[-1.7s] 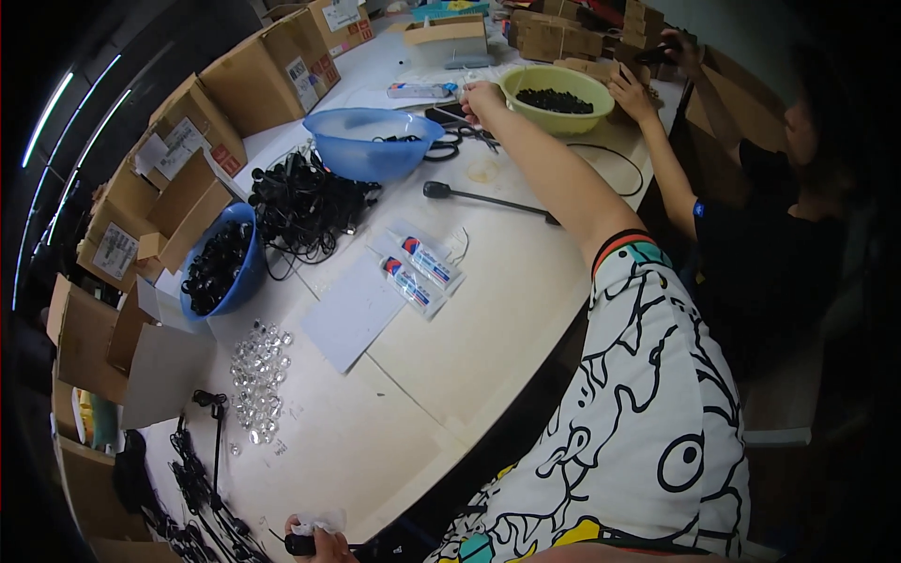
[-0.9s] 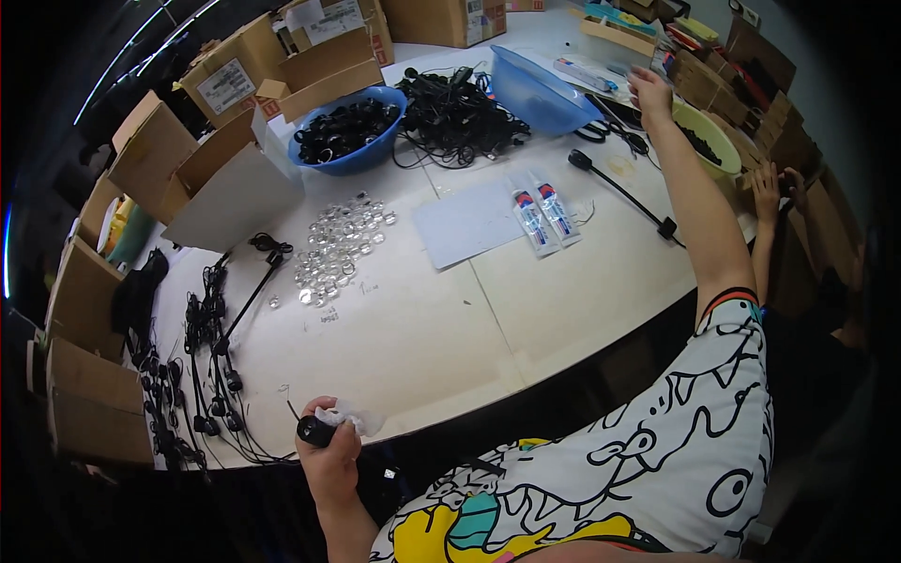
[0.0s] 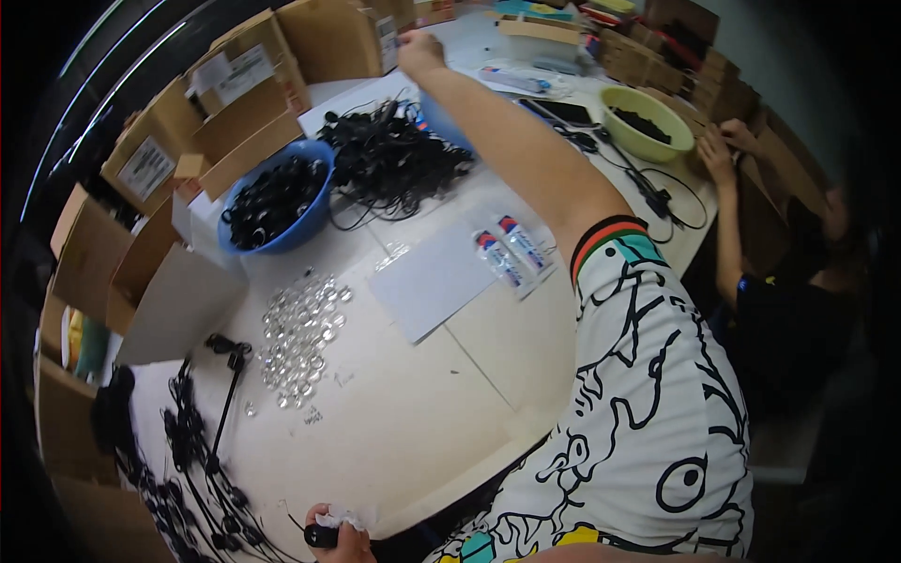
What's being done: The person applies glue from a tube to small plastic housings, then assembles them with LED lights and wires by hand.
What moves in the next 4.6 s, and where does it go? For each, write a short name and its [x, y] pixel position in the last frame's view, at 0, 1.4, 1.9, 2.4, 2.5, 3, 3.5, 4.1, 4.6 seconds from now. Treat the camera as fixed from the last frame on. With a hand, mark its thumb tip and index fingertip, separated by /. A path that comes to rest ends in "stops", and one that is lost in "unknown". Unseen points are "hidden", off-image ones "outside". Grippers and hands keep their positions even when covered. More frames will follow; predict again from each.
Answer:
black gooseneck LED lamp: [321, 535] [379, 498] [369, 503] [382, 519] [389, 504] [384, 506] [370, 513] [399, 500] [395, 507]
crumpled white tissue: [345, 519] [410, 475] [377, 263] hidden hidden hidden hidden hidden hidden
left hand: [346, 520]/[322, 503] [419, 478]/[388, 454] [394, 485]/[381, 469] [413, 509]/[393, 485] [417, 506]/[396, 483] [428, 550]/[397, 512] [413, 537]/[384, 504] [433, 540]/[399, 516] [427, 548]/[380, 520]
right hand: [406, 48]/[402, 43] [439, 469]/[421, 463] [391, 261]/[384, 252] [387, 174]/[394, 162] [367, 197]/[371, 186] [475, 512]/[446, 498] [475, 501]/[453, 498] [473, 502]/[463, 500] [467, 491]/[451, 489]

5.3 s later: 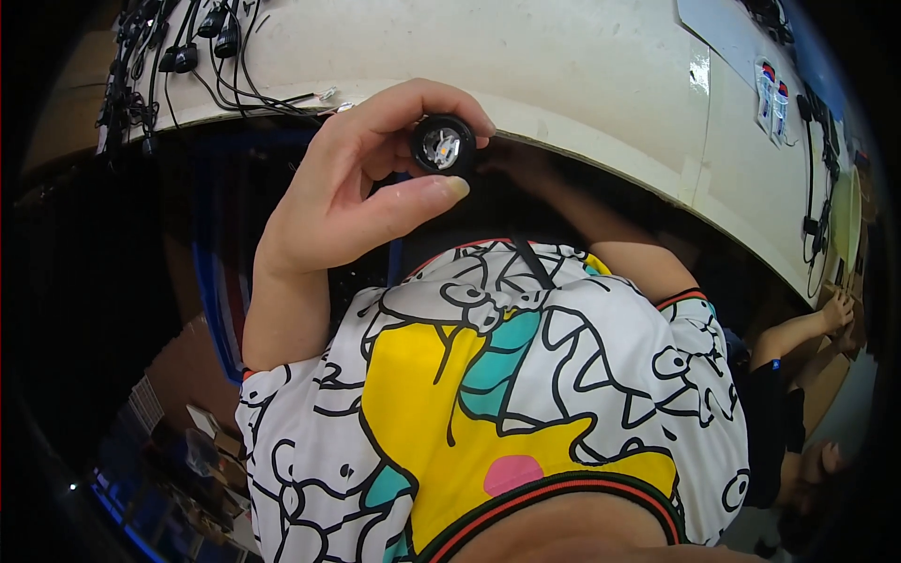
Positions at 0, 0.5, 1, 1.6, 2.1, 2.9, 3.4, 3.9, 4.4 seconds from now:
black gooseneck LED lamp: [442, 146] [443, 151] [435, 138] [438, 137] [433, 159] [434, 166] [428, 168] [429, 172] [440, 185]
left hand: [450, 193]/[479, 125] [451, 178]/[477, 133] [434, 145]/[468, 132] [418, 135]/[460, 116] [446, 194]/[464, 115] [422, 166]/[448, 153] [416, 171]/[448, 151] [417, 171]/[448, 155] [433, 178]/[464, 170]
right hand: [480, 158]/[474, 149] [481, 165]/[470, 147] [481, 179]/[469, 158] [478, 187]/[466, 177] [474, 173]/[472, 166] [479, 174]/[474, 180] stops

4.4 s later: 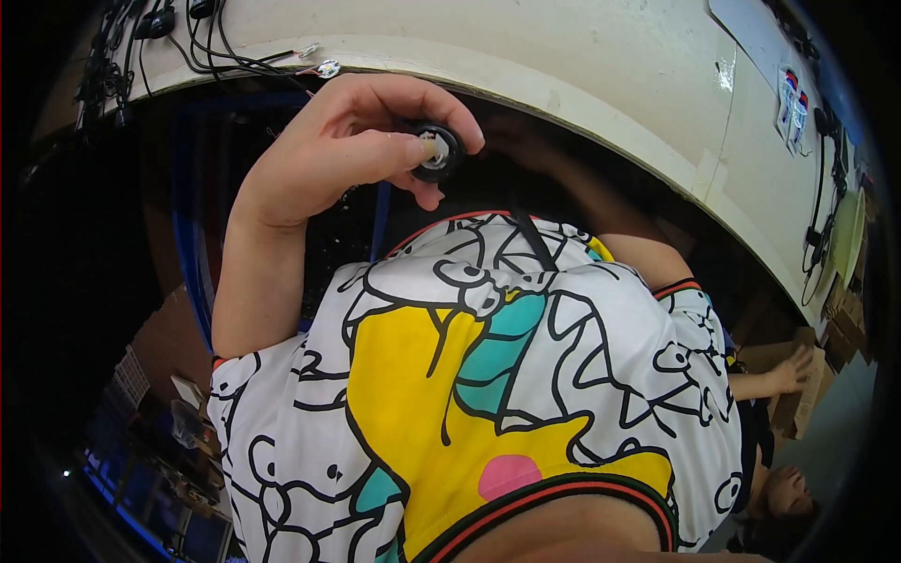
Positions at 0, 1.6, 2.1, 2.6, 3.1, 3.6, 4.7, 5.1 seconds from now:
black gooseneck LED lamp: [435, 152] [533, 138] [506, 29] [531, 60] [522, 101] [488, 66] [476, 72] [469, 86]
clear round lens: hidden hidden outside outside [571, 99] [488, 58] [476, 64] [467, 76]
left hand: [433, 149]/[468, 140] [533, 186]/[556, 112] [518, 64]/[535, 19] [546, 96]/[544, 72] [558, 123]/[545, 95] [490, 116]/[510, 89] [468, 133]/[497, 92] [469, 146]/[494, 96]
right hand: [476, 142]/[470, 145] [604, 169]/[597, 157] outside [647, 10]/outside [605, 133]/[582, 85] unknown

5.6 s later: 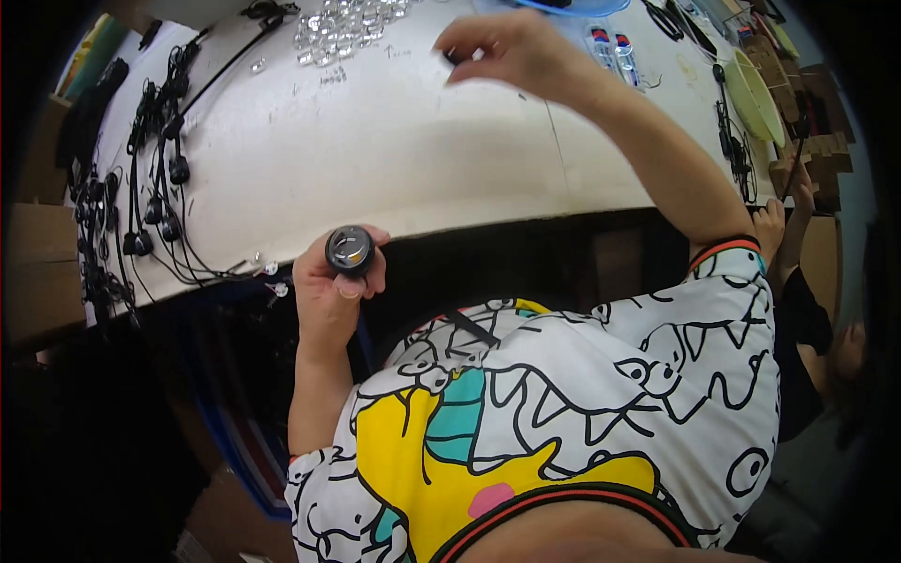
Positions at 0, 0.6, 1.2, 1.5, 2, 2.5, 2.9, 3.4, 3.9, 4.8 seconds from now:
black gooseneck LED lamp: [349, 251] [387, 217] [406, 218] [397, 241] [401, 236] [422, 215] [378, 226] [426, 213] [416, 195] [744, 119]
clear round lens: [348, 246] [387, 211] hidden hidden hidden hidden hidden hidden hidden hidden
black plastic ring cap: [458, 56] [420, 136] [415, 200] [406, 227] [415, 217] [436, 197] [402, 215] [442, 200] [425, 179] hidden
left hand: [354, 285]/[380, 236] [384, 243]/[395, 213] [416, 242]/[414, 214] [407, 260]/[409, 230] [412, 253]/[412, 230] [422, 243]/[424, 213] [393, 250]/[395, 234] [444, 244]/[434, 219] [425, 221]/[421, 200] [185, 122]/[176, 103]
right hand: [465, 64]/[454, 43] [436, 161]/[404, 130] [434, 228]/[407, 182] [438, 236]/[397, 207] [434, 257]/[417, 198] [435, 247]/[441, 196] [427, 253]/[423, 205] [458, 237]/[465, 192] [457, 215]/[434, 179] unknown

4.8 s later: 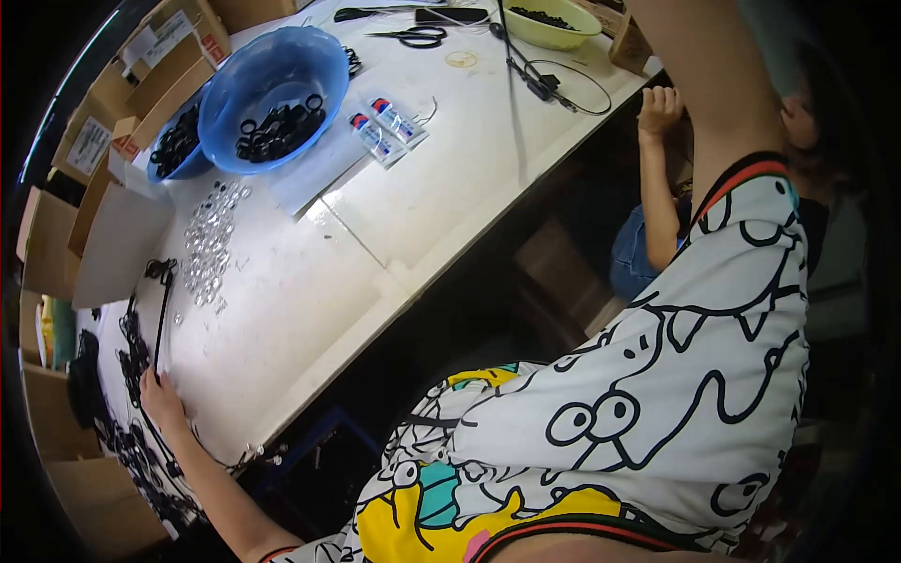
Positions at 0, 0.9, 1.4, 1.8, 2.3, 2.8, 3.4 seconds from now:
black gooseneck LED lamp: [510, 77] [510, 40] stops
black gooseneck LED lamp: [160, 327] [119, 336] [125, 403] [220, 414] [242, 381] [189, 487] [326, 374]
left hand: [161, 376]/[146, 364] [123, 392]/[116, 389] [116, 459]/[87, 436] [147, 468]/[147, 401] [145, 477]/[131, 426] [138, 502]/[122, 452] [360, 362]/[347, 345]

